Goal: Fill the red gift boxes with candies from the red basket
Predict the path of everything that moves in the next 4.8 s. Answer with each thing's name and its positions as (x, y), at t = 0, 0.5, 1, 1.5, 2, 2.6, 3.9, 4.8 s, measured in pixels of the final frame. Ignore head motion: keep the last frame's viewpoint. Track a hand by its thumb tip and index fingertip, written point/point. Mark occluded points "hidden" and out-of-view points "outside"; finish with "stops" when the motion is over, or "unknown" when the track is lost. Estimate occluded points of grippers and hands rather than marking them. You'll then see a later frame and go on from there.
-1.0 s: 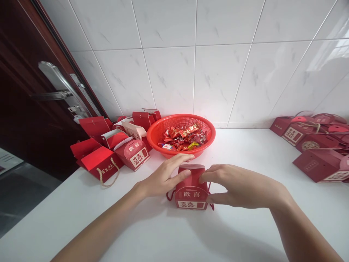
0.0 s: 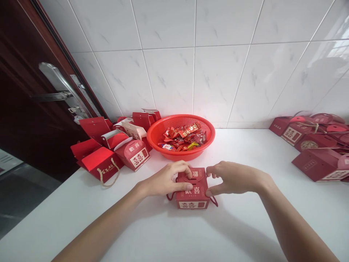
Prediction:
red gift box with dark red cord handles: (193, 191) (193, 191) (194, 191) (194, 191) (194, 192) (195, 191) (200, 190) (211, 198)
left hand: (196, 187)/(190, 182) (195, 189)/(189, 181) (190, 181)/(188, 178) (179, 187)/(182, 174) (178, 168)/(179, 166) (186, 177)/(193, 167) (191, 178)/(197, 158) (206, 194)/(207, 186)
right hand: (206, 194)/(211, 187) (211, 189)/(214, 186) (202, 186)/(205, 188) (203, 189)/(209, 192) (203, 190)/(210, 194) (196, 176)/(204, 183) (192, 168)/(195, 175) (210, 176)/(221, 177)

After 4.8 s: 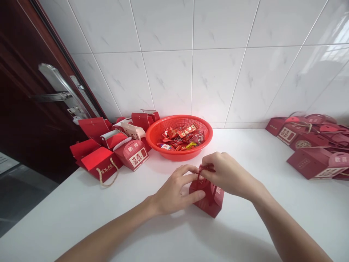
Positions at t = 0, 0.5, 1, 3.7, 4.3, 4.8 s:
red gift box with dark red cord handles: (208, 195) (234, 165) hidden (287, 165) stops
red gift box with gold emblem and tan rope handle: (102, 164) (102, 164) (102, 164) (101, 165) (89, 202) (179, 186)
left hand: (203, 192)/(205, 184) (194, 178)/(196, 174) (198, 185)/(200, 189) (94, 158)/(90, 157) (84, 162)/(88, 167) (176, 195)/(187, 195)
right hand: (207, 174)/(218, 175) (245, 137)/(246, 142) unknown

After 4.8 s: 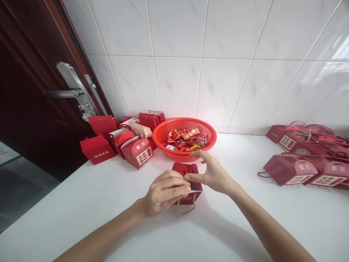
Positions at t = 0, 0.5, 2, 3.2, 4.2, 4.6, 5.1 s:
red gift box with gold emblem and tan rope handle: (187, 185) (184, 186) (189, 193) (185, 186) (187, 187) (188, 186) (185, 182)
left hand: (184, 193)/(195, 193) (175, 193)/(185, 172) (181, 210)/(194, 196) (180, 191)/(175, 166) (183, 192)/(177, 168) (181, 191)/(178, 168) (173, 189)/(179, 172)
right hand: (185, 176)/(189, 160) (195, 178)/(188, 163) (195, 183)/(183, 166) (195, 189)/(188, 161) (198, 183)/(192, 164) (201, 169)/(198, 160) (202, 160)/(206, 165)

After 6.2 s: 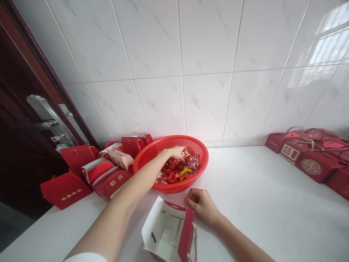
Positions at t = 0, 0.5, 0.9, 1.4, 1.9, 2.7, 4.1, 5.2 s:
handful of red wrapped candies: (184, 154) (185, 153) (185, 152) (180, 159) (178, 155) (177, 144) (183, 162) (177, 141)

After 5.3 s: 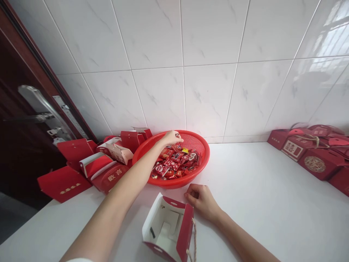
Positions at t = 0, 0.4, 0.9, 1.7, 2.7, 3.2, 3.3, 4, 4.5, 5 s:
handful of red wrapped candies: (177, 137) (176, 150) (178, 143) (181, 150) (182, 151) (180, 157) (180, 157) (180, 151) (171, 209) (170, 201)
left hand: (183, 140)/(181, 140) (182, 152)/(180, 153) (189, 141)/(183, 142) (187, 153)/(183, 154) (184, 162)/(184, 157) (188, 165)/(184, 161) (188, 162)/(184, 160) (187, 159)/(189, 154) (165, 225)/(172, 209) (165, 220)/(177, 203)

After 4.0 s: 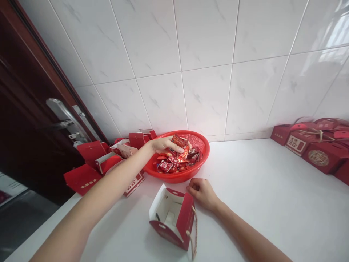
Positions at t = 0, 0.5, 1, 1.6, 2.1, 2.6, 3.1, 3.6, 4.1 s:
red gift box with gold emblem and tan rope handle: (173, 217) (173, 217) (173, 217) (173, 226) (174, 226) (171, 227) (175, 224) (178, 211) (181, 213)
handful of red wrapped candies: (179, 147) (171, 195) (171, 190) (170, 193) (172, 193) (165, 198) (169, 205) (173, 212) hidden
left hand: (186, 154)/(189, 151) (167, 207)/(172, 195) (167, 204)/(178, 192) (169, 212)/(175, 197) (186, 215)/(175, 196) (184, 204)/(173, 193) (175, 205)/(185, 184) (162, 198)/(170, 185) (162, 203)/(175, 201)
right hand: (190, 188)/(193, 193) (189, 189)/(194, 193) (188, 190)/(191, 193) (177, 195)/(175, 191) (179, 225)/(173, 197) (185, 196)/(174, 193) (189, 197)/(189, 202) (190, 192)/(186, 193) (190, 191)/(200, 193)

